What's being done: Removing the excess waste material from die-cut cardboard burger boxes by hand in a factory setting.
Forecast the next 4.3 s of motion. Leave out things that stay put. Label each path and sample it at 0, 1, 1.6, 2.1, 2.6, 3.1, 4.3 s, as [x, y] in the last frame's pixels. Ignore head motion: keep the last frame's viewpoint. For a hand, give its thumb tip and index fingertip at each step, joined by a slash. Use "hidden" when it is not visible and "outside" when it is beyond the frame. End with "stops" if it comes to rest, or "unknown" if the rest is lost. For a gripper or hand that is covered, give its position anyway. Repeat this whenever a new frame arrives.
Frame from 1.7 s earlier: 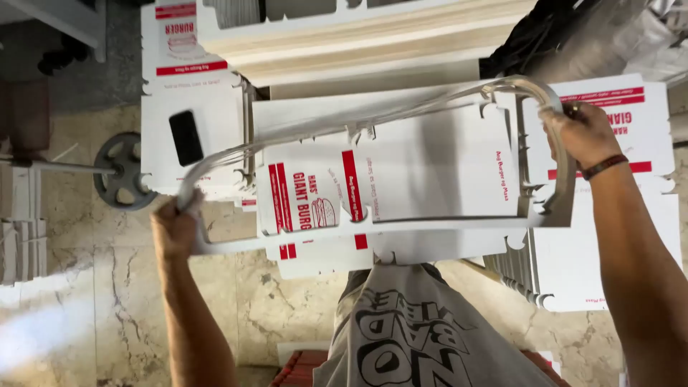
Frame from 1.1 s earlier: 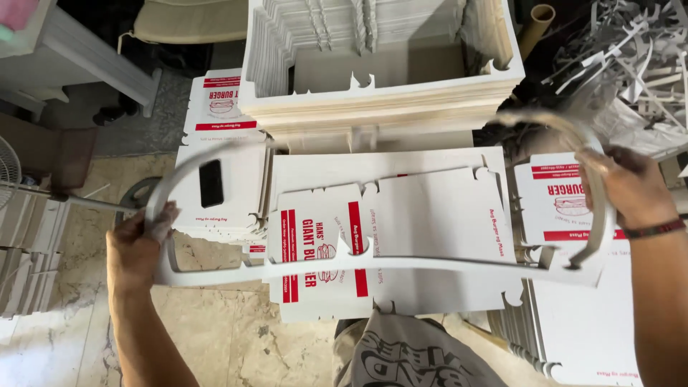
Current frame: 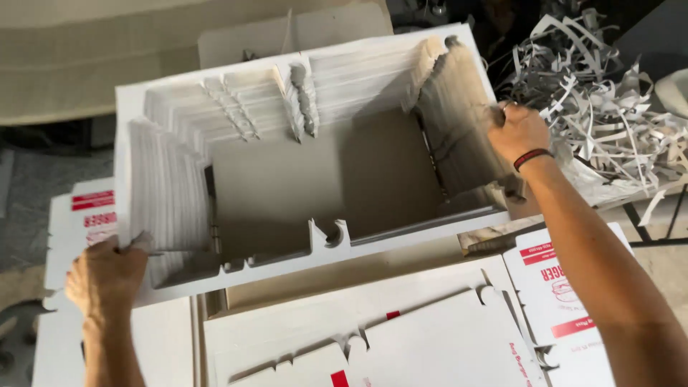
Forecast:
white cardboard waste frames: [328, 249] [332, 195] stops
bunch of trimmed burger box blanks: [392, 360] [392, 360] outside outside outside outside [606, 339]
left hand: [143, 239]/[129, 256] [174, 343]/[123, 275] outside outside outside outside [565, 247]/[549, 233]
right hand: [492, 111]/[497, 123] [484, 255]/[482, 195] [498, 346]/[516, 332] [512, 384]/[506, 361] outside outside outside

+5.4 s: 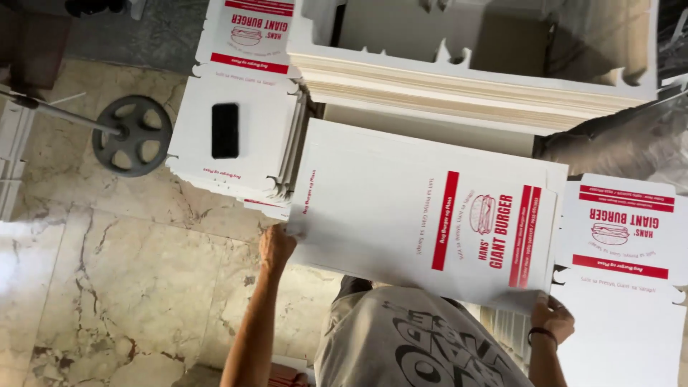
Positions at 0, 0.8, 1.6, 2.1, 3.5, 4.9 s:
bunch of untrimmed burger box sheets: [425, 210] [404, 202] [421, 212] [443, 219] [457, 221] [420, 242]
left hand: [305, 233]/[294, 229] [297, 231]/[296, 235] [311, 242]/[290, 214] [431, 317]/[443, 315] [403, 263]/[417, 276] [287, 287]/[279, 276]
right hand: [542, 292]/[544, 296] [543, 298]/[546, 299] [551, 281]/[558, 287] [580, 286]/[591, 282] [604, 320]/[556, 319] [536, 324]/[534, 317]

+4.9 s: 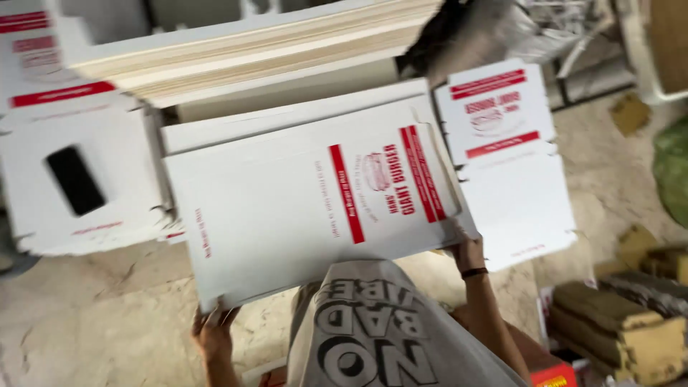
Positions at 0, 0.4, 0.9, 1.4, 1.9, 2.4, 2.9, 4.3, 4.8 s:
bunch of untrimmed burger box sheets: [317, 202] [314, 194] [322, 184] [314, 196] [305, 192] [324, 198] [313, 195] [321, 187] [322, 184]
left hand: [223, 302]/[212, 296] [365, 217]/[332, 184] [413, 208]/[399, 162] [375, 126]/[366, 100] [381, 168]/[394, 133] [377, 175]/[394, 146] [327, 262]/[347, 246] [334, 241]/[369, 233] [353, 246]/[377, 218]
right hand: [455, 222]/[453, 217] [447, 217]/[445, 220] [453, 220]/[437, 227] [446, 168]/[453, 180] [413, 122]/[427, 129] [438, 105]/[449, 127] [455, 248]/[435, 252] [363, 250]/[366, 253] [363, 248]/[360, 259]

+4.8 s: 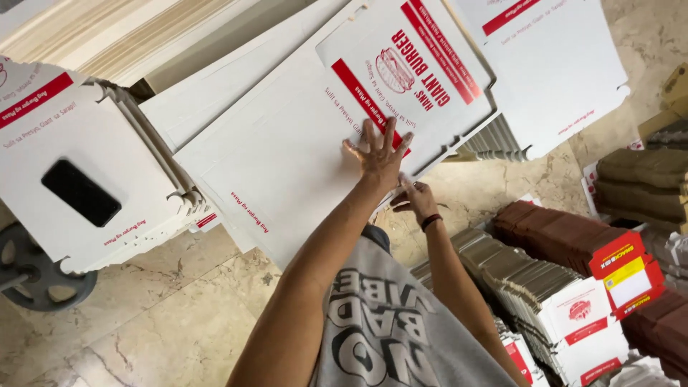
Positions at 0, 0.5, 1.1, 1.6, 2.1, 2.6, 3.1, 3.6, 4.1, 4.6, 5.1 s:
bunch of untrimmed burger box sheets: [339, 120] [341, 122] [352, 126] [355, 135] [353, 141] [353, 139] [343, 136] [447, 199] [389, 236] [455, 214] [483, 186]
left hand: [393, 175]/[410, 137] [369, 188]/[387, 144] [359, 194]/[367, 163] [292, 255]/[301, 207] [286, 241]/[301, 204] [288, 228]/[306, 208] [275, 114]/[258, 85] [354, 205]/[329, 149] [274, 205]/[298, 169] [312, 212]/[353, 164] [295, 259]/[304, 226]
right hand: [403, 175]/[402, 188] [391, 179]/[396, 202] [398, 182]/[405, 195] [313, 267]/[315, 262] [305, 259]/[315, 266] [309, 264]/[309, 269] [324, 245]/[332, 238] [505, 306]/[513, 309] [577, 338]/[575, 345] [655, 249]/[641, 231] [673, 113]/[647, 106]

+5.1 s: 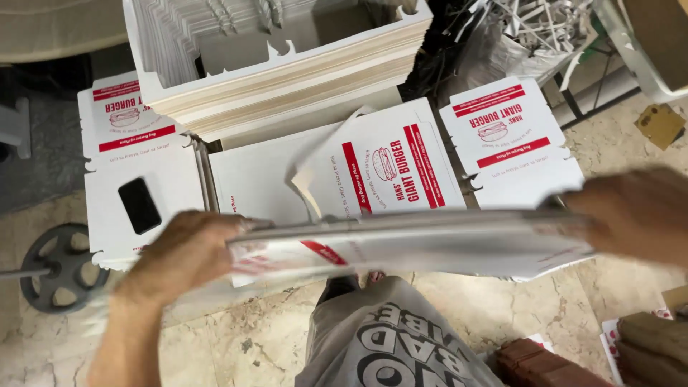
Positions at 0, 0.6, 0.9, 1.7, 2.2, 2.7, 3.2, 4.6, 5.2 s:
bunch of untrimmed burger box sheets: [403, 239] [327, 212] [327, 207] [332, 212] [328, 206] [331, 204] [325, 209] [340, 208] [337, 204]
left hand: [256, 251]/[271, 231] [260, 172]/[265, 167] [268, 170]/[266, 157] [427, 204]/[431, 162] [432, 196]/[432, 162] [433, 207]/[437, 181] [441, 227]/[445, 194] [436, 226]/[444, 196] [430, 233]/[448, 203]
right hand: [552, 223]/[538, 216] [389, 135]/[401, 127] [399, 123]/[402, 118] [430, 152]/[442, 152] [434, 159]/[444, 160] [451, 191]/[457, 193] [452, 203]/[467, 213] [460, 237]/[480, 244] [458, 236]/[450, 244]

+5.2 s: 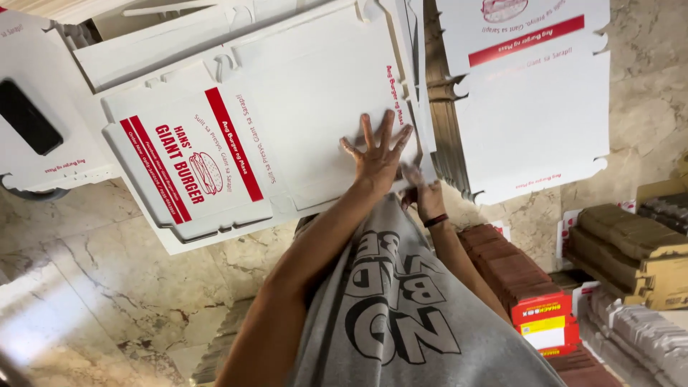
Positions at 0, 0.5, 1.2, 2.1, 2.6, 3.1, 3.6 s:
bunch of untrimmed burger box sheets: [263, 129] [265, 128] [269, 136] [256, 131] [260, 142] [253, 147] [243, 141]
left hand: [377, 169]/[405, 130] [380, 163]/[403, 128] [280, 205]/[286, 158] [259, 182]/[289, 153] [273, 184]/[277, 154] [257, 226]/[262, 207] [218, 221]/[223, 201]
right hand: [413, 170]/[405, 175] [404, 171]/[403, 182] [328, 200]/[328, 206] [285, 199]/[279, 226] [308, 205]/[306, 216] [326, 199]/[301, 199] [347, 205]/[339, 195]

